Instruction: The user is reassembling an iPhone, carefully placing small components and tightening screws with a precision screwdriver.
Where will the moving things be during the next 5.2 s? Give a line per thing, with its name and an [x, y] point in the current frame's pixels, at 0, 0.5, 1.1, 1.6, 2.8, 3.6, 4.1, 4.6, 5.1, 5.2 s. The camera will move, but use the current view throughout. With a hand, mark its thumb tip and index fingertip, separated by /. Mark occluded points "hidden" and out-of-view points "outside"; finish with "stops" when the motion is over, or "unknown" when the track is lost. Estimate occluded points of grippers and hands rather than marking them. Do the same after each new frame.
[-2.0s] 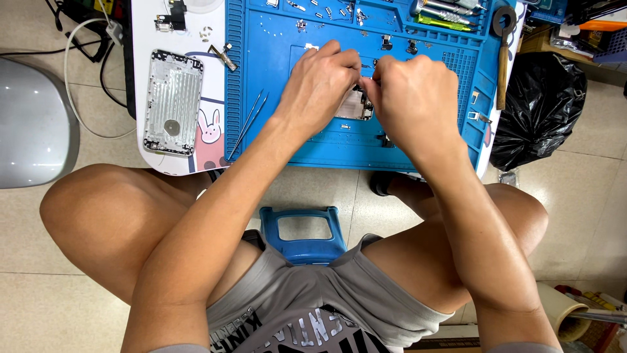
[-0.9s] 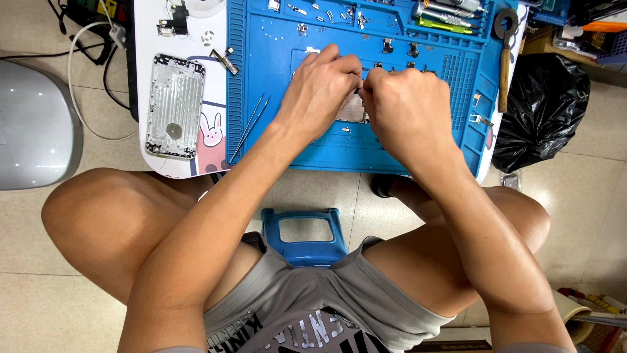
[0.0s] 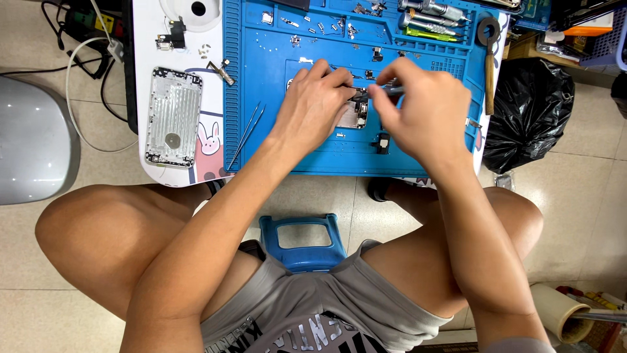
blue metal precision screwdriver: [390, 90] [477, 113] [493, 138] [489, 138] [414, 149] [387, 168] [354, 163] [350, 174] [460, 149] [472, 141]
left hand: [345, 104]/[349, 97] [357, 95]/[364, 93] [348, 92]/[363, 94] [351, 94]/[366, 93] [344, 98]/[358, 94] [379, 148]/[384, 137] [350, 126]/[357, 113] [343, 123]/[349, 114] [369, 127]/[370, 119] [372, 133]/[373, 123]
right hand: [373, 87]/[384, 86] [461, 101]/[468, 105] [516, 122]/[490, 135] [517, 124]/[470, 131] [407, 151]/[408, 142] [398, 144]/[381, 147] [365, 144]/[354, 123] [360, 158]/[343, 128] [448, 128]/[418, 104] [504, 118]/[447, 111]

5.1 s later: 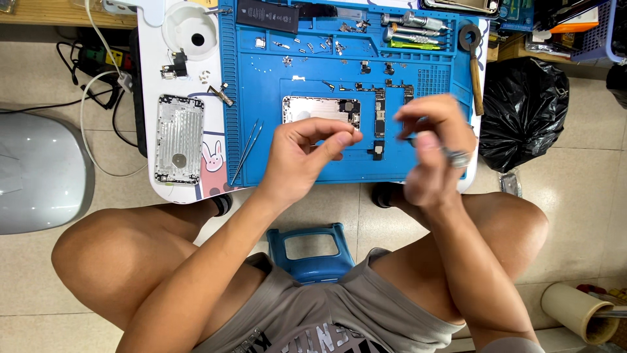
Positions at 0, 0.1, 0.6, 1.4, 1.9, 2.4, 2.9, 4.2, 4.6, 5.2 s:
blue metal precision screwdriver: [441, 150] [453, 142] [422, 128] [413, 125] [417, 124] [416, 125] [416, 125] [420, 126] [406, 110] [388, 113]
left hand: [355, 135]/[356, 128] [358, 141]/[359, 132] [358, 140]/[357, 131] [351, 136]/[352, 128] [354, 131]/[354, 126] [355, 131]/[357, 125] [358, 136]/[356, 119] [362, 137]/[361, 120] [338, 140]/[346, 119] [340, 135]/[346, 119]
right hand: [427, 132]/[399, 111] [478, 119]/[428, 115] [413, 113]/[398, 126] [409, 108]/[394, 122] [409, 107]/[396, 121] [407, 107]/[394, 121] [408, 106]/[395, 120] [412, 109]/[398, 121] [387, 98]/[382, 106] [371, 105]/[370, 115]

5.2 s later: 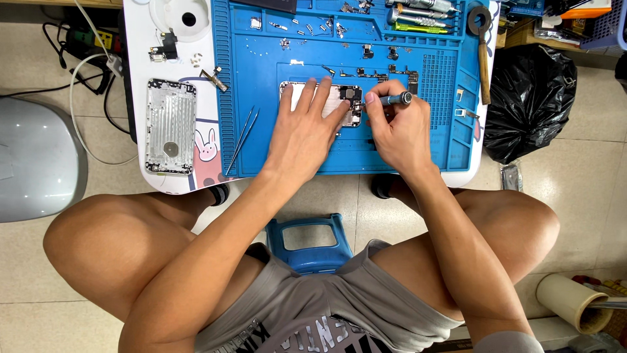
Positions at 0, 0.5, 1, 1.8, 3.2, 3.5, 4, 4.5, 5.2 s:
blue metal precision screwdriver: [390, 100] [386, 100] [385, 100] [380, 100] [360, 94] [367, 99] [363, 100] [364, 103] hidden
left hand: [339, 122]/[346, 106] [340, 124]/[346, 107] [339, 124]/[348, 107] [324, 123]/[347, 107] [325, 128]/[346, 111] [324, 125]/[345, 110] [327, 124]/[345, 109] [328, 128]/[345, 108] [335, 129]/[344, 108]
right hand: [373, 91]/[371, 102] [368, 93]/[365, 103] [368, 93]/[364, 104] [361, 95]/[363, 103] [367, 92]/[372, 96] [368, 102]/[374, 94] [364, 96]/[373, 95] [369, 103]/[367, 91] [362, 99]/[369, 99]

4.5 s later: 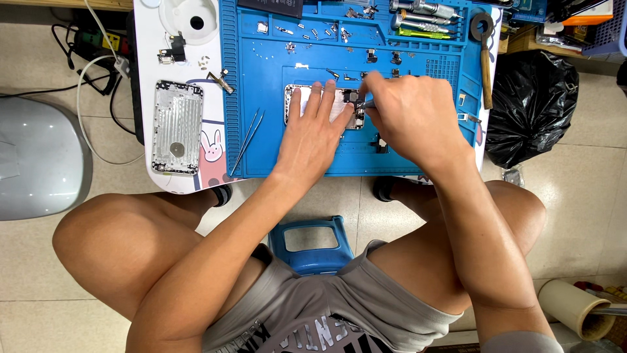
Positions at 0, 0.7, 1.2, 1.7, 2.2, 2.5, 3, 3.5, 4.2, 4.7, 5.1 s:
blue metal precision screwdriver: [369, 104] hidden hidden hidden hidden hidden [470, 113] [505, 127] [430, 135] [433, 134] [437, 134]
right hand: [374, 105]/[373, 92] [367, 101]/[374, 100] [374, 101]/[376, 101] [370, 101]/[373, 99] [374, 101]/[371, 103] [374, 104]/[372, 107] [458, 103]/[463, 100] [518, 112]/[489, 125] [426, 142]/[428, 134] [429, 143]/[431, 132] [431, 142]/[434, 134]

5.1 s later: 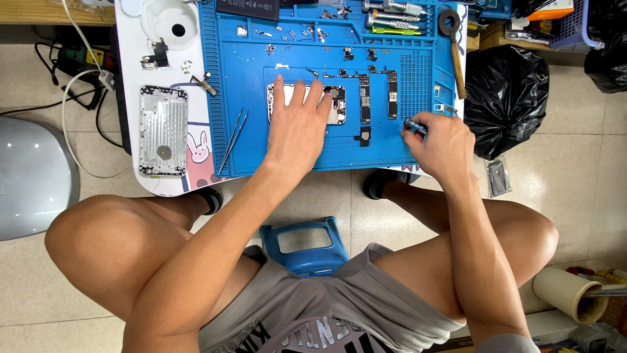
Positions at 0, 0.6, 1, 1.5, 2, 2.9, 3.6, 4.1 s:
blue metal precision screwdriver: [416, 126] [404, 122] [371, 134] [345, 121] [337, 121] [372, 136] [424, 84] [412, 90]
tiny screw: hidden hidden hidden hidden hidden [333, 91] [335, 92] [344, 97]
left hand: [315, 118]/[327, 100] [314, 104]/[310, 89] [347, 113]/[352, 110] [335, 97]/[339, 91] [329, 93]/[334, 84] [334, 94]/[338, 88] [331, 90]/[334, 92] [342, 100]/[344, 99]
right hand: [411, 134]/[413, 127] [407, 130]/[409, 122] [359, 117]/[359, 115] [338, 102]/[338, 104] [334, 95]/[331, 94] [355, 115]/[333, 96] [454, 61]/[395, 73] [392, 83]/[388, 86]

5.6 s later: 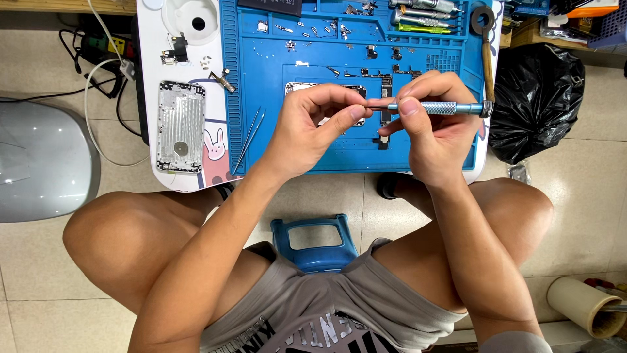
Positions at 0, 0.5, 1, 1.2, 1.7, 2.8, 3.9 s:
blue metal precision screwdriver: [433, 108] [427, 111] [429, 104] [429, 103] [438, 87] [383, 75] [377, 80]
left hand: [364, 111]/[369, 105] [361, 107]/[365, 103] [363, 107]/[369, 101] [363, 109]/[369, 100] [346, 105]/[345, 87] [344, 119]/[347, 96] [339, 112]/[346, 95]
right hand: [408, 98]/[406, 100] [399, 101]/[400, 104] [402, 93]/[401, 98] [402, 92]/[402, 97] [419, 72]/[417, 79] [362, 70]/[362, 77] [358, 77]/[359, 81]

